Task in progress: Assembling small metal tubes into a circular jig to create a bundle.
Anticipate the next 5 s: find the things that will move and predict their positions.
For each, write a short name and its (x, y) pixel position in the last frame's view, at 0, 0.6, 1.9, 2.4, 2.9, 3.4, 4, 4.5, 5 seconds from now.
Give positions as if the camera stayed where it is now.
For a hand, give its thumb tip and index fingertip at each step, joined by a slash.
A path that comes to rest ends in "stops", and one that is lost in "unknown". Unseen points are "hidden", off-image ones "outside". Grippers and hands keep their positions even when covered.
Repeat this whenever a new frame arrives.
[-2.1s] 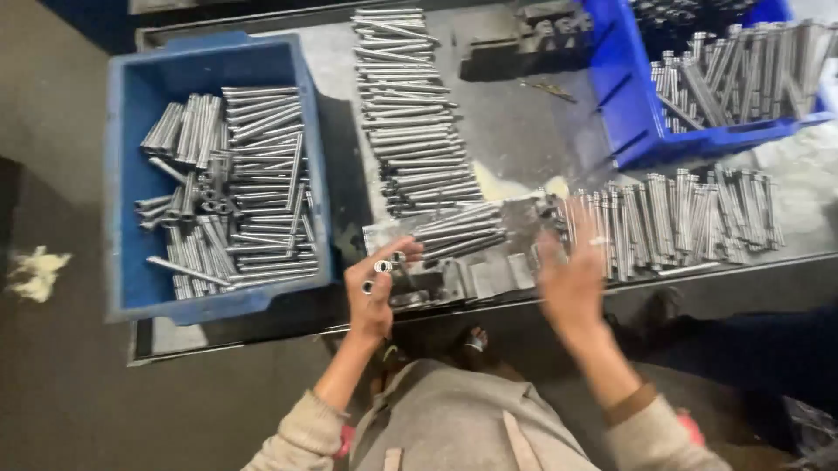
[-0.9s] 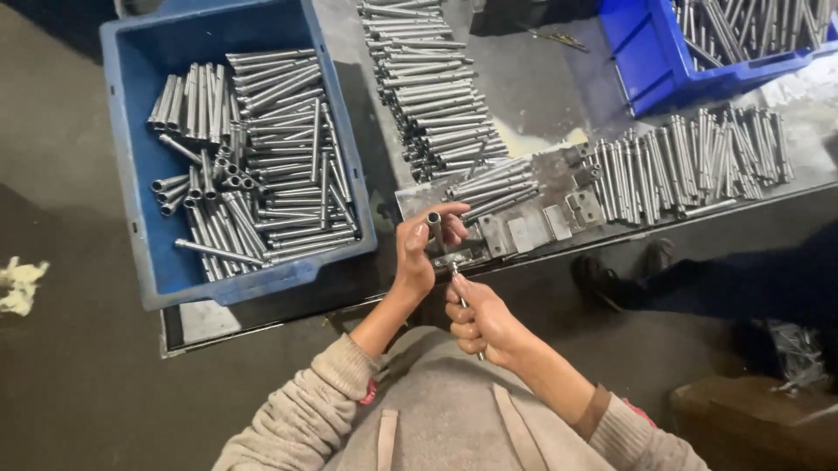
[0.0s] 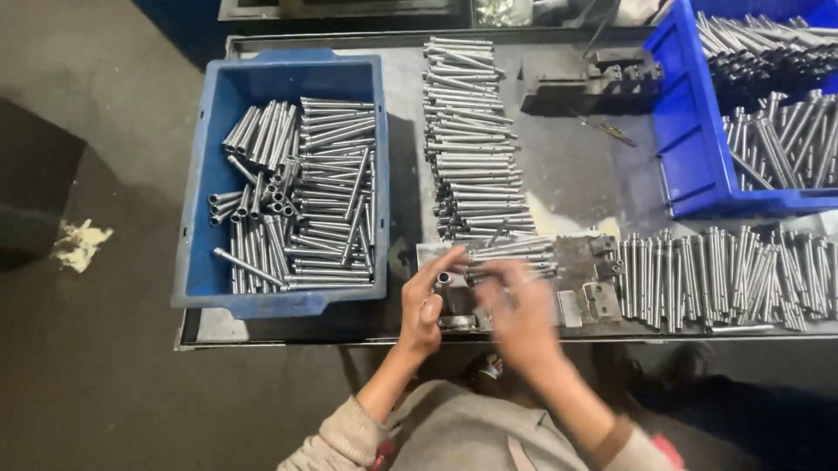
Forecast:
steel tube: (445, 280) (453, 375) (550, 314) (552, 316) (651, 327) hidden hidden hidden hidden
steel tube: hidden (423, 297) (440, 296) (440, 298) (437, 297) (457, 295) (454, 371) (541, 316) (569, 349)
left hand: (437, 299)/(467, 249) (417, 277)/(461, 266) (427, 274)/(461, 267) (426, 274)/(459, 273) (423, 274)/(459, 274) (476, 300)/(462, 256) (428, 276)/(465, 270) (427, 269)/(465, 270) (424, 269)/(457, 268)
right hand: (492, 271)/(488, 261) (449, 337)/(444, 367) (518, 318)/(522, 315) (520, 325)/(521, 319) (597, 328)/(596, 323) (477, 310)/(483, 272) (452, 337)/(445, 364) (535, 318)/(529, 301) (532, 354)/(529, 348)

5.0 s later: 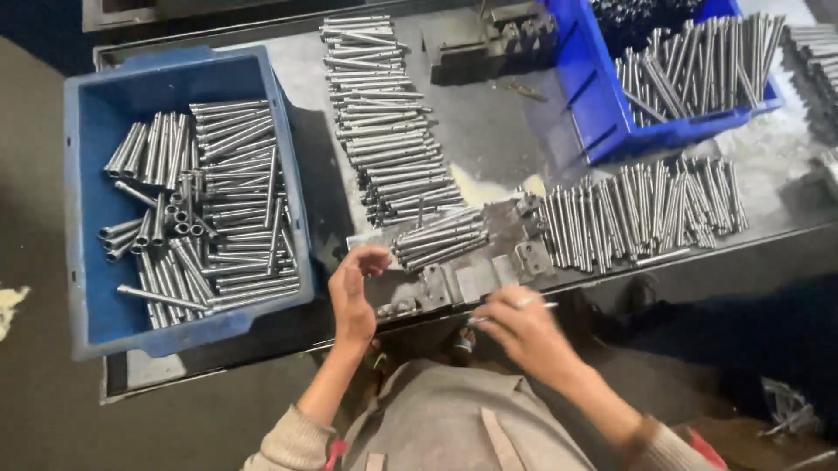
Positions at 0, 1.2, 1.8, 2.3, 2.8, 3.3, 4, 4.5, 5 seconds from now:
bundle of steel tubes: hidden hidden hidden (231, 142) (203, 108) (333, 208) (368, 260) (366, 263) (347, 265)
steel tube: hidden hidden hidden hidden hidden hidden hidden (422, 260) (404, 357)
left hand: (348, 265)/(387, 256) (397, 283)/(396, 265) unknown
right hand: (480, 324)/(477, 319) (226, 211)/(182, 106) (238, 213)/(224, 144) (218, 203)/(219, 154) (172, 122)/(191, 94) (295, 237)/(308, 189) (408, 270)/(394, 243) (412, 266)/(402, 258) (397, 325)/(394, 353)

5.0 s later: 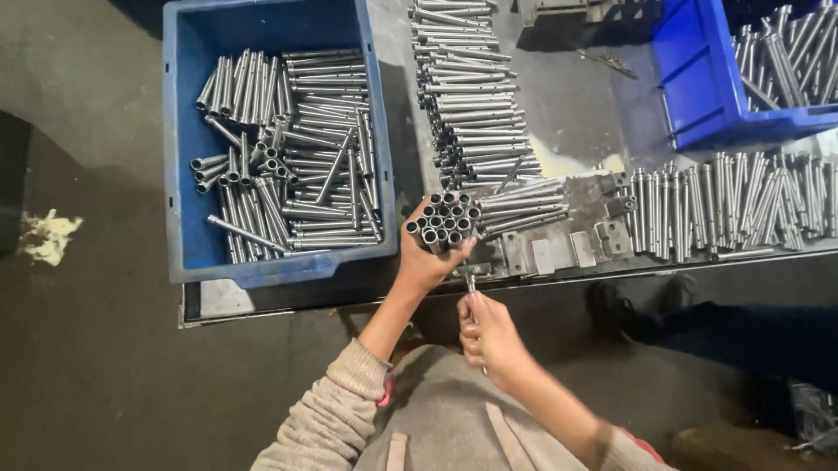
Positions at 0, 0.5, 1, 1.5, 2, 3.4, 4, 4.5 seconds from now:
steel tube: (478, 322) (516, 300) (564, 257) hidden hidden hidden hidden hidden
steel tube: hidden hidden hidden hidden (473, 302) (589, 259) (606, 310) (807, 200)
left hand: (473, 238)/(462, 213) (478, 243)/(463, 216) (481, 237)/(460, 213) (487, 238)/(467, 213) (475, 233)/(472, 217) (485, 230)/(468, 212) (487, 235)/(472, 222) (494, 240)/(477, 215)
right hand: (474, 289)/(468, 317) (510, 300)/(500, 292) (539, 276)/(542, 273) (593, 216)/(605, 181) (475, 288)/(466, 315) (536, 266)/(539, 264) (572, 304)/(573, 290) (538, 240)/(547, 206)

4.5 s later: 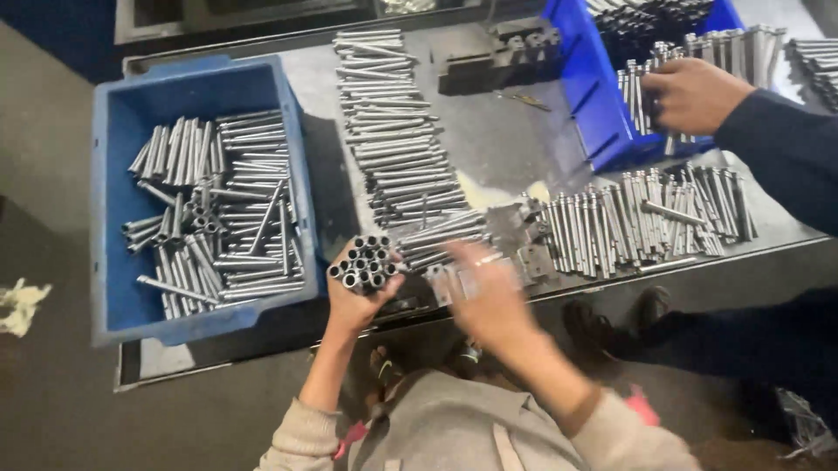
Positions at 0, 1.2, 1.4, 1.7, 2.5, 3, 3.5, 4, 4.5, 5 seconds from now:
steel tube: hidden (396, 352) (453, 274) (397, 117) hidden hidden hidden hidden hidden hidden
steel tube: hidden hidden hidden hidden (419, 324) (396, 361) (492, 291) (484, 278) (556, 302) (678, 259)
left hand: (405, 274)/(385, 251) (384, 272)/(369, 258) (387, 274)/(371, 260) (404, 272)/(386, 247) (388, 272)/(378, 253) (387, 285)/(378, 263) (404, 279)/(390, 264) (412, 269)/(397, 260) (395, 266)/(381, 255) (397, 267)/(390, 261)
right hand: (451, 269)/(459, 236) (390, 340)/(389, 361) (444, 286)/(442, 300) (387, 141)/(380, 128) (415, 310)/(404, 331) (392, 356)/(387, 366) (456, 298)/(458, 294) (456, 282)/(461, 279) (552, 298)/(537, 286) (671, 274)/(670, 253)

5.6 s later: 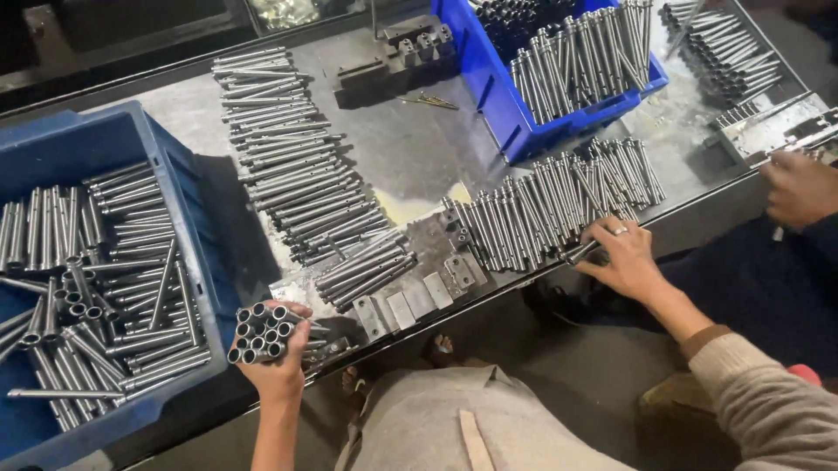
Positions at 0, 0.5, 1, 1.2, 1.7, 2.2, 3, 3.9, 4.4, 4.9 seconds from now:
bundle of steel tubes: (266, 334) (265, 333) (264, 338) (256, 339) (274, 333) (276, 328) (270, 329) (291, 327) (263, 335) (265, 332)
row of loose steel tubes: (555, 205) (555, 205) (558, 202) (562, 198) (589, 190) (576, 198) stops
steel tube: hidden hidden hidden hidden hidden (352, 308) (382, 351) hidden hidden hidden
left hand: (303, 320)/(288, 310) (302, 319)/(287, 310) (300, 321)/(285, 317) (291, 322)/(274, 318) (320, 320)/(293, 305) (313, 325)/(293, 312) (308, 325)/(288, 313) (333, 322)/(301, 311) (297, 324)/(285, 315) (295, 321)/(288, 312)
right hand: (578, 267)/(585, 244) (588, 262)/(574, 247) (525, 183)/(580, 164) (551, 181)/(602, 150) (527, 197)/(566, 177) (347, 322)/(337, 330) (374, 364)/(366, 356) (432, 275)/(437, 239) (342, 363)/(331, 392) (347, 399)/(349, 401)

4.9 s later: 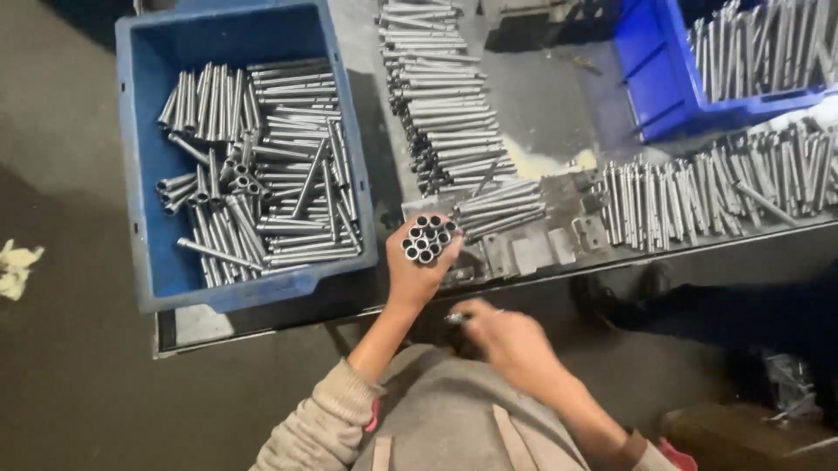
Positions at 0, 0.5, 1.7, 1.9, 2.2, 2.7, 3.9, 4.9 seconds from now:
bundle of steel tubes: (428, 239) (439, 238) (430, 247) (427, 241) (431, 239) (431, 232) (455, 252) (430, 238)
steel tube: (474, 318) (545, 263) hidden hidden hidden hidden hidden hidden
steel tube: hidden hidden hidden hidden hidden hidden (480, 250) (552, 250)
left hand: (461, 236)/(452, 226) (473, 229)/(463, 225) (460, 239)/(454, 238) (459, 240)/(454, 238) (463, 241)/(457, 237) (463, 233)/(456, 235) (491, 250)/(476, 230) (464, 236)/(448, 232)
right hand: (477, 322)/(473, 325) (523, 280)/(523, 272) (461, 289)/(457, 320) (460, 294)/(457, 324) (459, 293)/(456, 321) (464, 327)/(458, 339) (496, 247)/(492, 230) (528, 258)/(525, 249)

